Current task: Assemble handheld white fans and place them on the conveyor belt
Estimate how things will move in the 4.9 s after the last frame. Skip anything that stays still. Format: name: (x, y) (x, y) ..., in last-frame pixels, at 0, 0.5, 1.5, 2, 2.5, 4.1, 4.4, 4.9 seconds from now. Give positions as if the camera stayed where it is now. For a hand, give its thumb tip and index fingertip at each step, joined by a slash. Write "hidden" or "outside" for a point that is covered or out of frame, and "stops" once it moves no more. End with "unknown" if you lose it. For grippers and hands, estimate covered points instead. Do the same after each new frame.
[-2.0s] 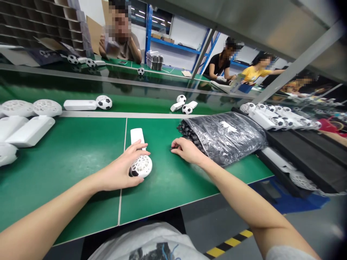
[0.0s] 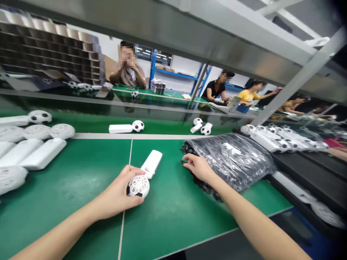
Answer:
white soccer-ball handheld fan: (145, 175) (148, 180) (117, 120) (99, 119) stops
white soccer-ball handheld fan: (51, 147) (51, 147) (51, 147) (52, 148) (122, 186) (144, 190) (147, 187) (150, 183)
small black plastic patch: (183, 162) (150, 187) hidden hidden hidden hidden hidden hidden
small black plastic patch: hidden hidden hidden hidden hidden (166, 192) (164, 194) (159, 190)
left hand: (140, 198)/(146, 177) (134, 201)/(146, 179) (121, 131)/(116, 123) (74, 127)/(66, 134) (144, 173)/(143, 158) (160, 191)/(161, 170) (161, 194)/(161, 169) (162, 192)/(161, 173)
right hand: (184, 164)/(182, 164) (152, 189)/(151, 190) (185, 176)/(187, 168) (192, 171)/(190, 176) (183, 189)/(176, 186) (170, 193)/(165, 192) (167, 195)/(166, 197) (159, 193)/(166, 183)

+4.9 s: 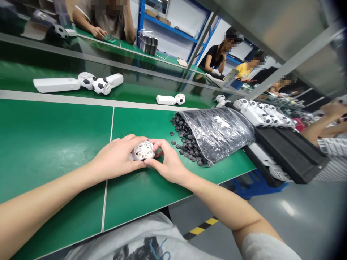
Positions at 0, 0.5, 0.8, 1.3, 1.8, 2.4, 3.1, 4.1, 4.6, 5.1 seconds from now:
white soccer-ball handheld fan: (136, 153) (131, 158) (125, 148) (124, 148) (123, 148) (131, 142) (136, 145) (136, 142) (137, 145) (130, 152)
small black plastic patch: (145, 160) (144, 164) (135, 160) (134, 159) (134, 160) hidden hidden hidden hidden hidden
small black plastic patch: hidden hidden (167, 139) (152, 161) (147, 160) (137, 163) (133, 164) hidden hidden hidden
small black plastic patch: hidden hidden hidden hidden hidden hidden (150, 160) (145, 161) (143, 165) hidden
left hand: (149, 162)/(149, 143) (139, 161)/(146, 143) (128, 152)/(148, 141) (145, 167)/(146, 140) (150, 162)/(146, 144) (147, 166)/(146, 144) (136, 169)/(148, 149) (145, 165)/(149, 154) (143, 170)/(149, 156) (115, 170)/(134, 150)
right hand: (146, 163)/(153, 153) (173, 133)/(175, 133) (167, 140)/(171, 141) (154, 161)/(152, 162) (144, 163)/(146, 145) (174, 144)/(172, 143) (151, 162)/(151, 160) (143, 165)/(150, 160) (172, 130)/(173, 130) (151, 152)/(150, 153)

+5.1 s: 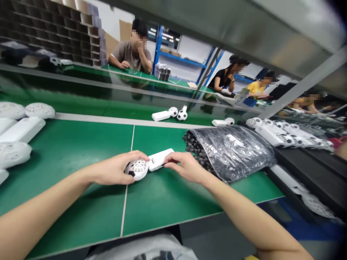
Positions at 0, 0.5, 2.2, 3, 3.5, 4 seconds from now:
white soccer-ball handheld fan: (150, 164) (146, 163) (178, 117) stops
white soccer-ball handheld fan: (28, 124) (28, 124) (101, 162) (152, 167) stops
small black plastic patch: (164, 165) (145, 176) hidden hidden hidden hidden
small black plastic patch: hidden hidden (184, 172) (162, 172) stops
left hand: (136, 179)/(151, 162) (145, 178)/(149, 167) (122, 166)/(122, 149) (167, 177)/(166, 156) (167, 176)/(164, 159) (170, 172)/(164, 159)
right hand: (165, 166)/(164, 167) (145, 178)/(149, 178) (184, 176)/(182, 173) (166, 172)/(162, 171) (165, 175)/(165, 155) (165, 174)/(164, 155)

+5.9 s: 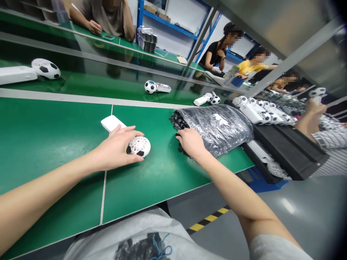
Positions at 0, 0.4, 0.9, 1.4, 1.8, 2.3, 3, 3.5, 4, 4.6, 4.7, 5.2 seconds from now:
white soccer-ball handheld fan: (126, 136) (135, 138) (137, 139) (137, 138) (136, 139) (139, 141) (140, 140) (145, 144) (147, 144) (147, 144) (146, 143) (143, 136)
small black plastic patch: (140, 154) (132, 157) (130, 158) hidden hidden hidden hidden hidden hidden hidden hidden hidden
small black plastic patch: hidden hidden hidden hidden hidden hidden hidden (143, 148) (138, 152) (135, 154) (133, 154) hidden
left hand: (143, 160)/(143, 138) (140, 163)/(147, 140) (135, 165)/(147, 144) (144, 160)/(148, 150) (139, 160)/(146, 149) (134, 162)/(146, 150) (136, 159)/(138, 141) (121, 159)/(138, 143) (122, 160)/(139, 144) (133, 162)/(138, 143) (135, 159)/(138, 143) (122, 144)/(128, 131)
right hand: (176, 136)/(176, 137) (169, 134)/(170, 136) (147, 157)/(147, 156) (140, 158)/(148, 153) (140, 160)/(149, 158) (175, 126)/(175, 126) (168, 138)/(161, 138) (149, 153)/(142, 151) (142, 154)/(140, 156) (138, 154)/(136, 155) (137, 154)/(135, 156) (144, 145)/(146, 144)

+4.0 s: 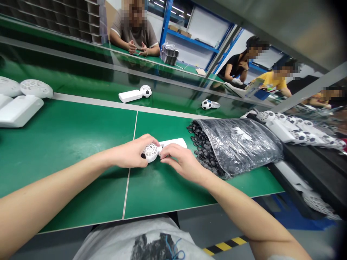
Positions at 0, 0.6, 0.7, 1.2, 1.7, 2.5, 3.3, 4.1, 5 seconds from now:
white soccer-ball handheld fan: (163, 149) (162, 149) (162, 148) (160, 141) (110, 93) stops
white soccer-ball handheld fan: (26, 104) (26, 104) (26, 104) (26, 104) (26, 104) (140, 149) (143, 156) (145, 158) (141, 145)
small black plastic patch: hidden hidden hidden hidden hidden hidden (168, 163) (158, 166) (149, 158)
left hand: (145, 161)/(160, 148) (155, 164)/(159, 148) (157, 162)/(159, 148) (146, 146)/(152, 135) (78, 80)/(56, 67) (160, 156)/(161, 139) (161, 168)/(161, 143) (161, 167)/(163, 148) (146, 155)/(163, 143)
right hand: (163, 158)/(161, 160) (160, 157)/(158, 158) (158, 157)/(156, 159) (165, 150)/(167, 149) (192, 155)/(189, 149) (200, 146)/(196, 146) (171, 165)/(167, 166) (160, 168)/(160, 149) (182, 143)/(178, 141)

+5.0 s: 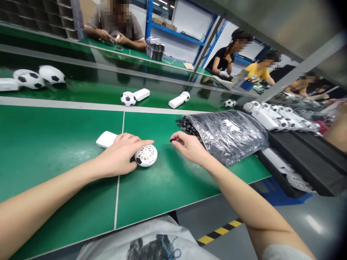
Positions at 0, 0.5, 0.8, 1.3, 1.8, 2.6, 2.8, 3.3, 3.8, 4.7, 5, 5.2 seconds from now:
white soccer-ball handheld fan: (129, 149) (128, 148) (128, 147) (129, 146) (138, 146) (142, 147) (142, 146) (143, 145) (147, 147) (141, 144) stops
small black plastic patch: (172, 140) (152, 163) (151, 160) (150, 162) (142, 167) (135, 166) hidden hidden hidden hidden hidden hidden
small black plastic patch: hidden hidden hidden hidden hidden hidden hidden hidden hidden (154, 146) (142, 153) (143, 151)
left hand: (136, 159)/(153, 143) (154, 166)/(151, 144) (153, 163)/(150, 144) (153, 168)/(151, 146) (149, 169)/(153, 146) (148, 176)/(155, 148) (152, 172)/(155, 149) (147, 168)/(154, 142) (152, 168)/(157, 145) (128, 158)/(142, 144) stops
right hand: (173, 141)/(169, 140) (153, 163)/(155, 163) (151, 161)/(157, 157) (179, 125)/(181, 126) (180, 132)/(180, 129) (158, 164)/(149, 168) (150, 166)/(147, 168) (146, 169)/(152, 152) (161, 135)/(163, 136) (159, 147)/(152, 146) (145, 152)/(141, 152) (146, 151)/(141, 152)

